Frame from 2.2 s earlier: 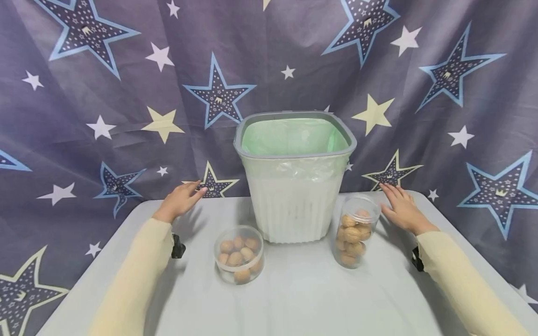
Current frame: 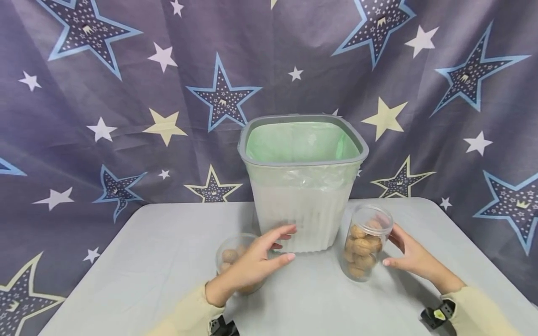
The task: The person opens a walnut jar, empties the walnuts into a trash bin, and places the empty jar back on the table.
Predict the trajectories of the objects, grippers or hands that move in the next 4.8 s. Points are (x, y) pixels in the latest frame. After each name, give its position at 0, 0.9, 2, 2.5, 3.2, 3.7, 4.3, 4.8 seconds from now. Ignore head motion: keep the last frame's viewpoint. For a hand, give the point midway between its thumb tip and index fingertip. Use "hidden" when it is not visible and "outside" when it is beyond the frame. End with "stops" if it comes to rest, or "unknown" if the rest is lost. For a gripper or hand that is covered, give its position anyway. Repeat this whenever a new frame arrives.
tall clear plastic jar of walnuts: (365, 246) (365, 246) (366, 247) (364, 247) (346, 264) (329, 274) (313, 279) (304, 268)
clear round jar lid: (372, 220) (372, 220) (372, 220) (370, 222) (343, 231) (319, 238) (296, 241) (280, 238)
left hand: (289, 240) (349, 226) (366, 213) (362, 217) (334, 227) (313, 233) (294, 241) (280, 235)
right hand: (372, 237) (361, 248) (354, 258) (350, 261) (342, 274) (330, 284) (317, 289) (309, 278)

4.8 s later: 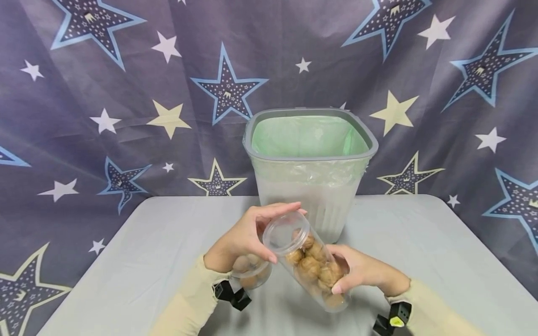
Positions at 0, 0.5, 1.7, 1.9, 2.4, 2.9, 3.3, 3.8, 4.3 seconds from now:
tall clear plastic jar of walnuts: (309, 264) (308, 252) (308, 254) (308, 253) (308, 254) (308, 247) (307, 237) (310, 237) (311, 251)
clear round jar lid: (285, 233) (274, 229) (273, 234) (274, 234) (275, 235) (276, 229) (274, 220) (275, 218) (277, 234)
left hand: (286, 230) (272, 227) (272, 229) (273, 229) (274, 231) (274, 224) (268, 216) (266, 218) (260, 226)
right hand: (314, 274) (319, 258) (317, 260) (317, 260) (318, 261) (318, 254) (315, 247) (317, 246) (322, 257)

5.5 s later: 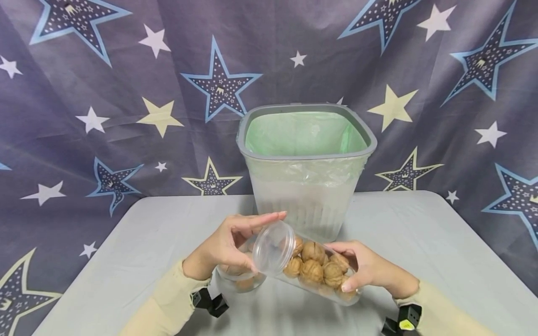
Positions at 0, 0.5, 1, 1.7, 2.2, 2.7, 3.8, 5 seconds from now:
tall clear plastic jar of walnuts: (308, 264) (310, 253) (314, 249) (314, 246) (314, 249) (314, 257) stops
clear round jar lid: (272, 248) (274, 235) (274, 231) (273, 231) (272, 236) (270, 249) stops
left hand: (263, 245) (264, 233) (266, 231) (268, 232) (268, 238) (264, 248) stops
right hand: (321, 266) (323, 257) (322, 253) (325, 250) (326, 253) (326, 260) stops

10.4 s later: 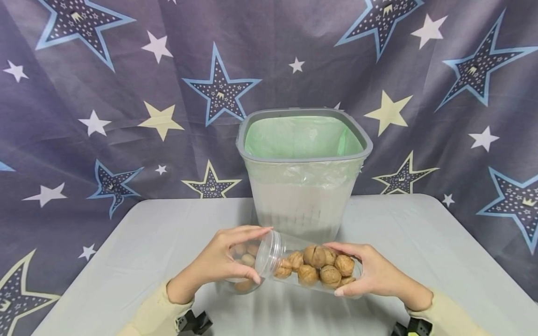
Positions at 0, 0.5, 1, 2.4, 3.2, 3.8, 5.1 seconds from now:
clear round jar lid: (268, 255) (268, 250) (269, 250) (267, 268) (269, 260) (269, 258) (264, 250)

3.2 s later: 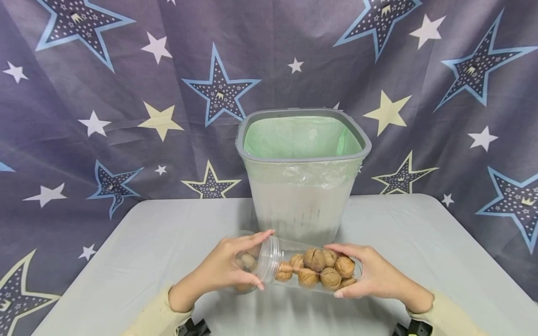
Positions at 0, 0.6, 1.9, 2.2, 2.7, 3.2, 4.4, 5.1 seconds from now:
tall clear plastic jar of walnuts: (311, 266) (312, 264) (315, 261) (321, 258) (335, 250) (344, 245) (363, 232) (374, 216)
clear round jar lid: (268, 259) (268, 258) (263, 250) (262, 251) (263, 260) (281, 283) (291, 310) (291, 309)
left hand: (263, 258) (262, 258) (257, 249) (255, 248) (259, 257) (277, 280) (287, 305) (282, 280)
right hand: (324, 268) (322, 267) (325, 264) (331, 261) (347, 254) (356, 250) (375, 240) (390, 226)

